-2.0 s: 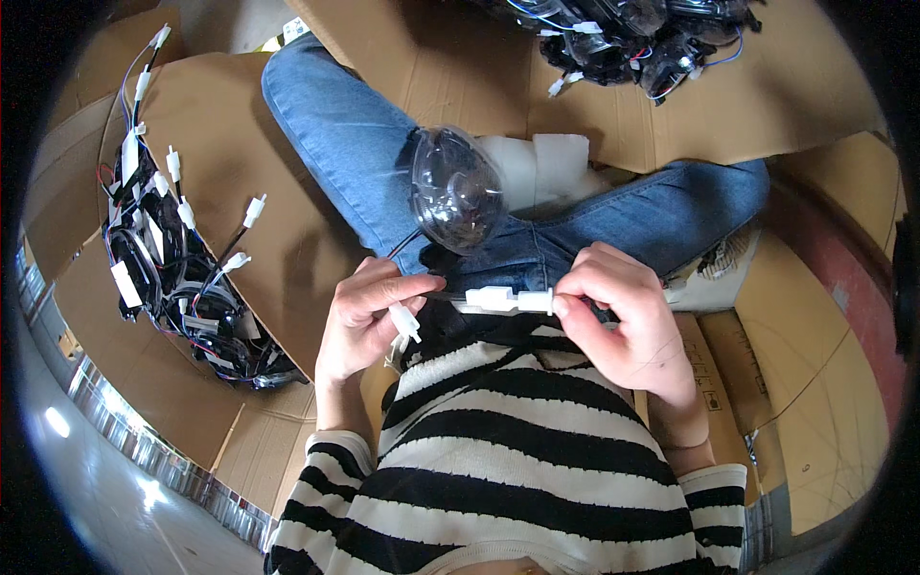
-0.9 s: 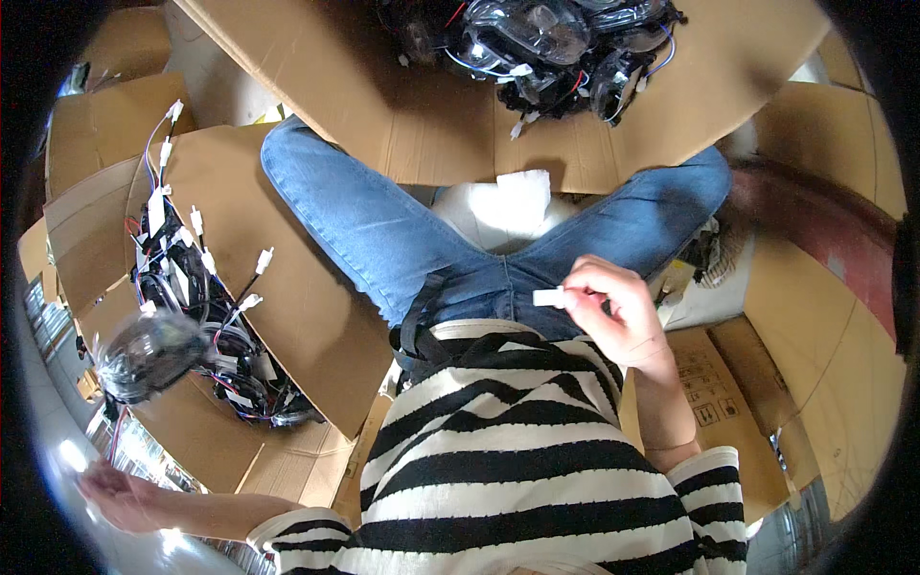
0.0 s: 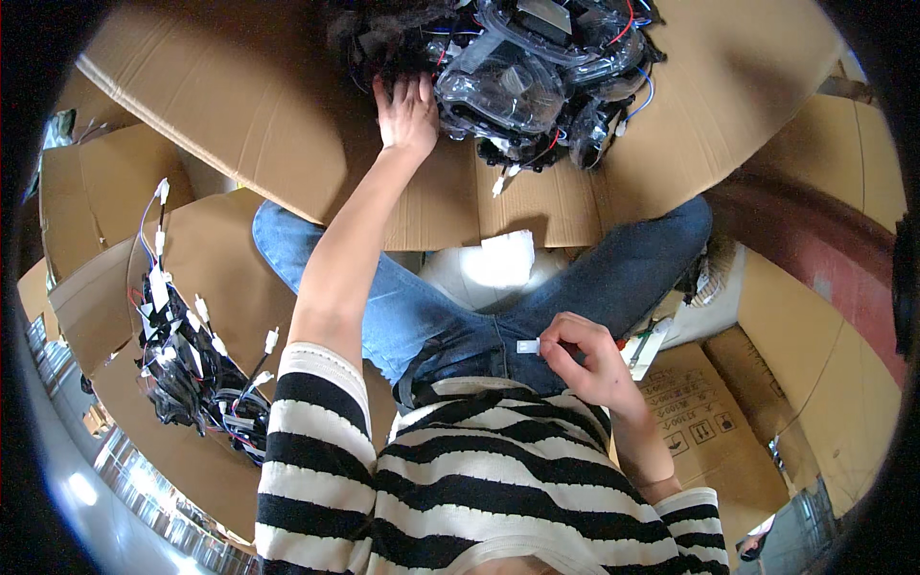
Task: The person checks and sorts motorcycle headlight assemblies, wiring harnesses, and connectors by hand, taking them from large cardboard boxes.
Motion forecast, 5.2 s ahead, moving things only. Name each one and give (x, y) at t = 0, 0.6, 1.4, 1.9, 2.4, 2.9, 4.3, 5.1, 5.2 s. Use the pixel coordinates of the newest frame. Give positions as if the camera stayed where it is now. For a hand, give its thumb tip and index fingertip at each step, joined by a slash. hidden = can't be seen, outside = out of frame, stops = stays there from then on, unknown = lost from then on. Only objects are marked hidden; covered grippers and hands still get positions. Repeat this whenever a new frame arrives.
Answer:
white test connector with lead: (528, 346) (514, 341) (495, 398) (488, 382) (582, 513) hidden (631, 400) (565, 383) (566, 382)
black headlight with wires: hidden (398, 153) (381, 296) (387, 319) (416, 308) (428, 315) (398, 341) (202, 454) (202, 454)
left hand: (425, 104)/(420, 73) (388, 114)/(402, 128) (414, 341)/(427, 315) (437, 359)/(444, 335) (451, 339)/(454, 315) (480, 366)/(487, 350) (490, 418)/(494, 402) (236, 284)/(215, 264) (347, 222)/(334, 193)
right hand: (546, 348)/(546, 351) (532, 343)/(534, 345) (513, 398)/(517, 396) (506, 387)/(510, 384) (586, 494)/(577, 486) outside (637, 397)/(630, 397) (577, 383)/(578, 385) (579, 383)/(580, 385)

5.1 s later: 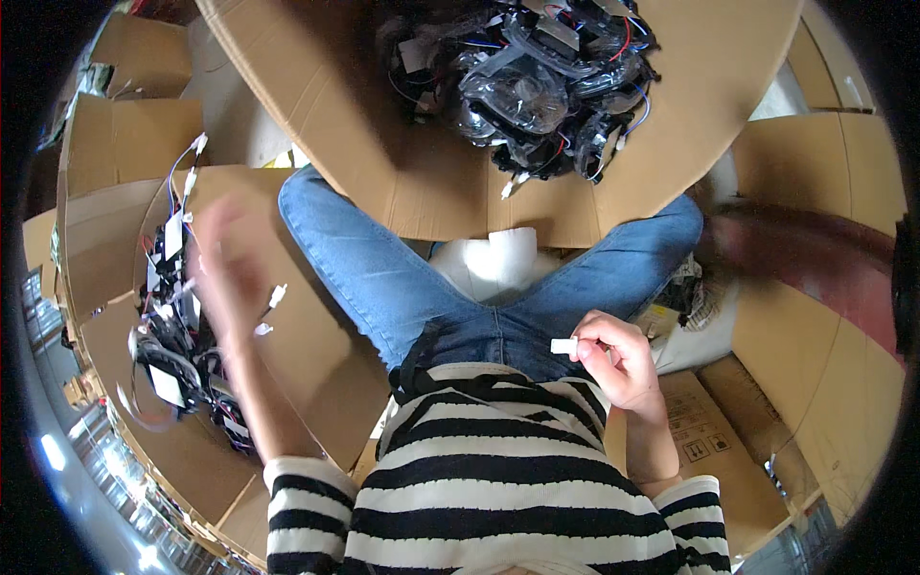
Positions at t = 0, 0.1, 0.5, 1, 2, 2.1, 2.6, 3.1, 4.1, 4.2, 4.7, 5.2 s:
white test connector with lead: (563, 346) (564, 346) (572, 337) (570, 336) (545, 317) (545, 312) (543, 281) (596, 321) (595, 315) (601, 324) (565, 342) (565, 333)
black headlight with wires: (513, 89) (513, 89) (513, 89) (535, 123) (475, 230) (469, 225) (469, 212) (482, 232) (478, 240) (476, 245) (140, 365) (161, 380)
left hand: (252, 225)/(236, 204) (368, 181)/(361, 154) (550, 150)/(558, 132) (532, 96)/(529, 87) (494, 293)/(521, 264) (490, 288)/(520, 252) (487, 279)/(515, 241) (488, 289)/(504, 272) (498, 319)/(505, 309) (488, 327)/(496, 312) (94, 427)/(96, 411) (540, 36)/(522, 28)
right hand: (575, 347)/(576, 349) (577, 347)/(578, 349) (587, 342)/(588, 346) (586, 340)/(586, 341) (557, 328)/(559, 330) (557, 317)/(557, 321) (556, 292)/(563, 293) (610, 321)/(605, 322) (609, 318)/(610, 312) (610, 327)/(613, 319) (583, 345)/(581, 340) (583, 342)/(580, 336)

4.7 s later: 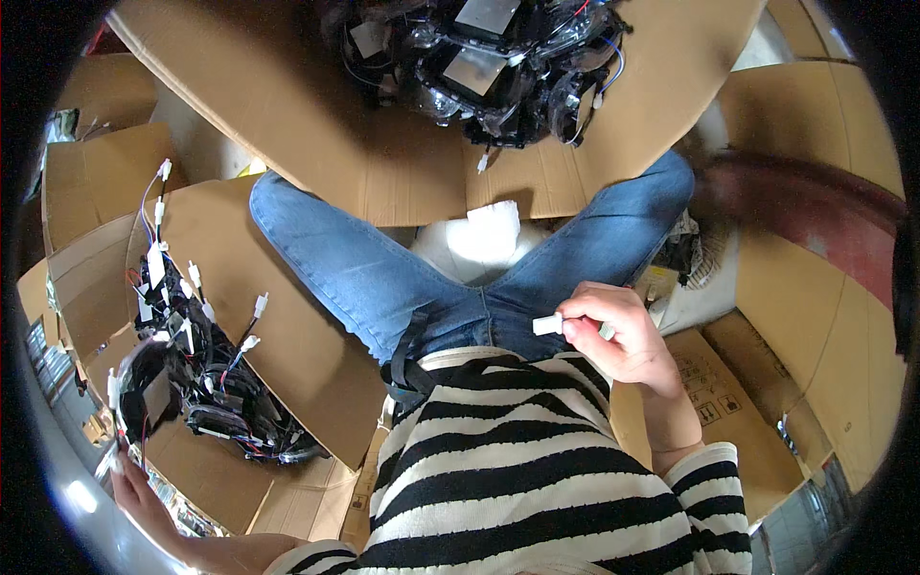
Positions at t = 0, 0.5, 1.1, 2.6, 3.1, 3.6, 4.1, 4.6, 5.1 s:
white test connector with lead: (548, 325) (549, 314) (562, 285) (534, 328) (526, 322) (570, 334) (560, 332) (550, 330) (584, 314)
black headlight with wires: (149, 388) (172, 396) stops
black headlight with wires: (489, 17) (497, 15) (522, 35) (462, 253) (451, 244) (454, 235) (446, 231) (449, 233) (256, 324)
left hand: (115, 455)/(115, 439) (497, 5)/outside (516, 12)/outside (479, 333)/(479, 342) (474, 323)/(477, 337) (451, 314)/(478, 288) (450, 314)/(473, 301) (455, 331)/(474, 318) (139, 441)/(145, 419)
right hand: (567, 326)/(564, 321) (569, 322)/(565, 316) (579, 292)/(575, 286) (551, 332)/(556, 327) (541, 329)/(548, 327) (586, 338)/(589, 335) unknown

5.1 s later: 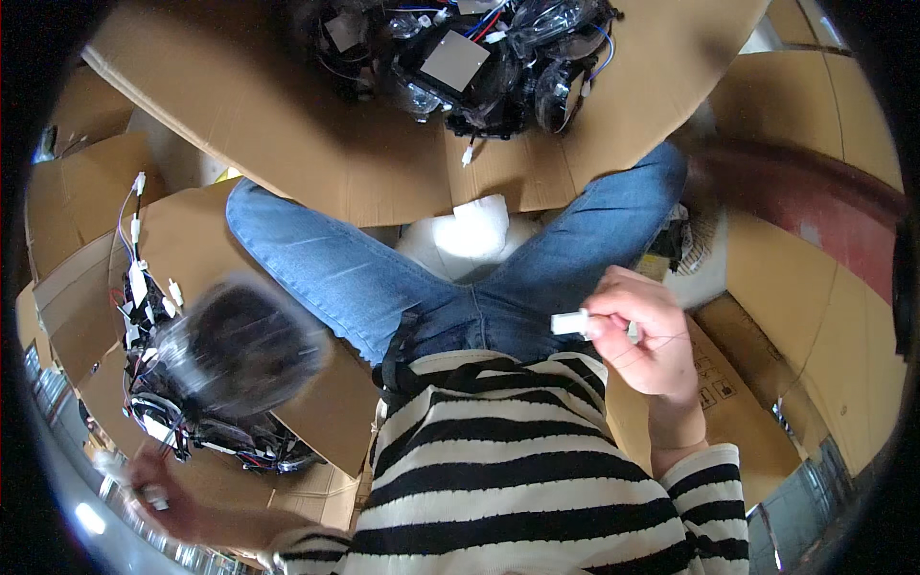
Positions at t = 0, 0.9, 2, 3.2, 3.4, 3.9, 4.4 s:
white test connector with lead: (569, 323) (549, 301) (512, 352) (572, 351) (566, 357) (561, 354) (554, 356)
black headlight with wires: (241, 346) (150, 368) stops
black headlight with wires: (453, 63) (439, 84) (425, 244) (412, 248) (408, 246) (421, 259) (413, 247)
left hand: (146, 482)/(147, 458) (471, 44)/(451, 39) (444, 337)/(472, 315) (426, 329)/(439, 312) (420, 326)/(432, 312) (412, 316)/(424, 306) (424, 304)/(432, 303)
right hand: (569, 332)/(572, 325) (570, 303)/(570, 304) (537, 358)/(539, 352) (593, 346)/(593, 346) (586, 360)/(587, 358) (583, 356)/(584, 353) (577, 358)/(578, 353)

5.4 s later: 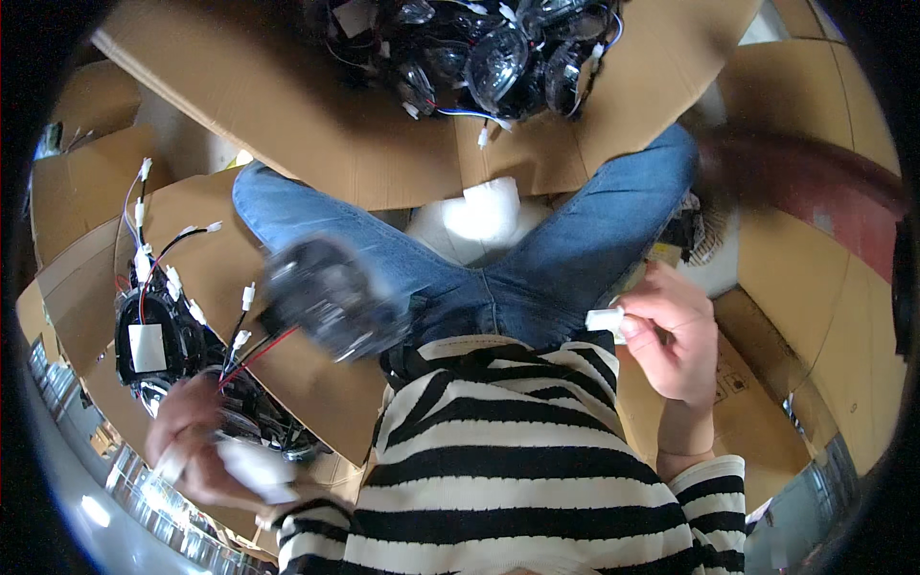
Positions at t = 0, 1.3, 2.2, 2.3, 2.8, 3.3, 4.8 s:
white test connector with lead: (604, 321) (555, 268) (553, 249) (552, 246) (541, 232) (525, 229) (519, 256)
black headlight with wires: (331, 296) hidden (193, 362) stops
left hand: (192, 436)/(196, 406) (403, 16)/(402, 6) (358, 62)/(332, 53) (365, 60)/(327, 52) (354, 53)/(337, 58) (364, 56)/(367, 68) (343, 16)/(358, 17)
right hand: (615, 321)/(619, 310) (578, 275)/(577, 265) (574, 256)/(576, 248) (572, 253)/(573, 244) (560, 238)/(561, 232) (547, 235)/(545, 228) (540, 263)/(541, 256)

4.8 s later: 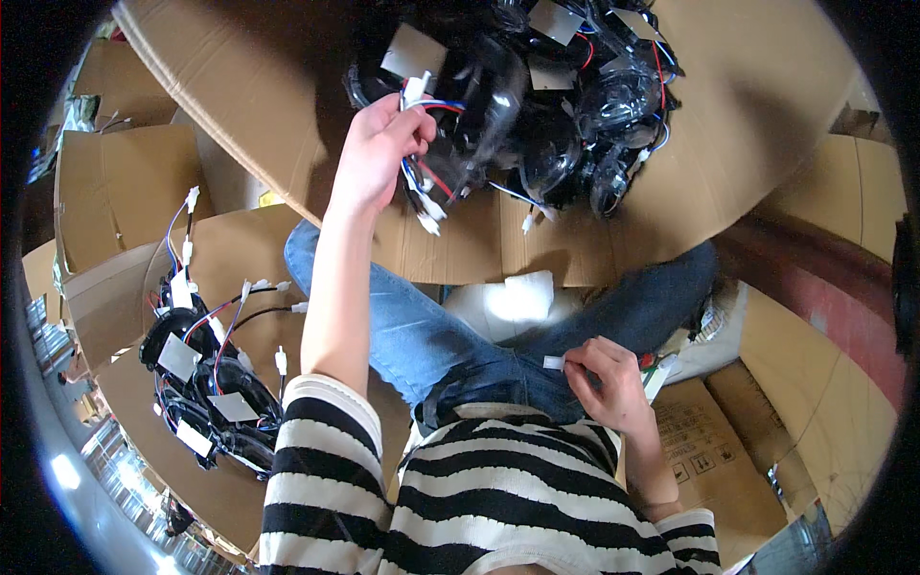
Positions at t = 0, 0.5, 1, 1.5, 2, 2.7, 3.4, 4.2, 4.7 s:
white test connector with lead: (553, 362) (554, 388) (553, 384) (551, 412) (601, 448) (552, 448) (539, 469) (535, 475) (522, 470)
black headlight with wires: (482, 108) (512, 221) (503, 241) (504, 245) (483, 316) (505, 359) (511, 366) (503, 382) (503, 372)
left hand: (420, 108)/(434, 110) (480, 206)/(486, 196) (450, 236)/(448, 250) (463, 243)/(475, 249) (491, 360)/(504, 351) (505, 452)/(499, 449) (510, 477)/(497, 474) (451, 465)/(451, 460) (460, 469)/(466, 459)
right hand: (570, 370)/(572, 364) (570, 394)/(573, 389) (568, 391)/(571, 385) (565, 416)/(568, 411) (612, 448)/(615, 445) (571, 454)/(577, 449) (553, 470)/(558, 468) (551, 472)/(553, 468) (535, 470)/(541, 469)

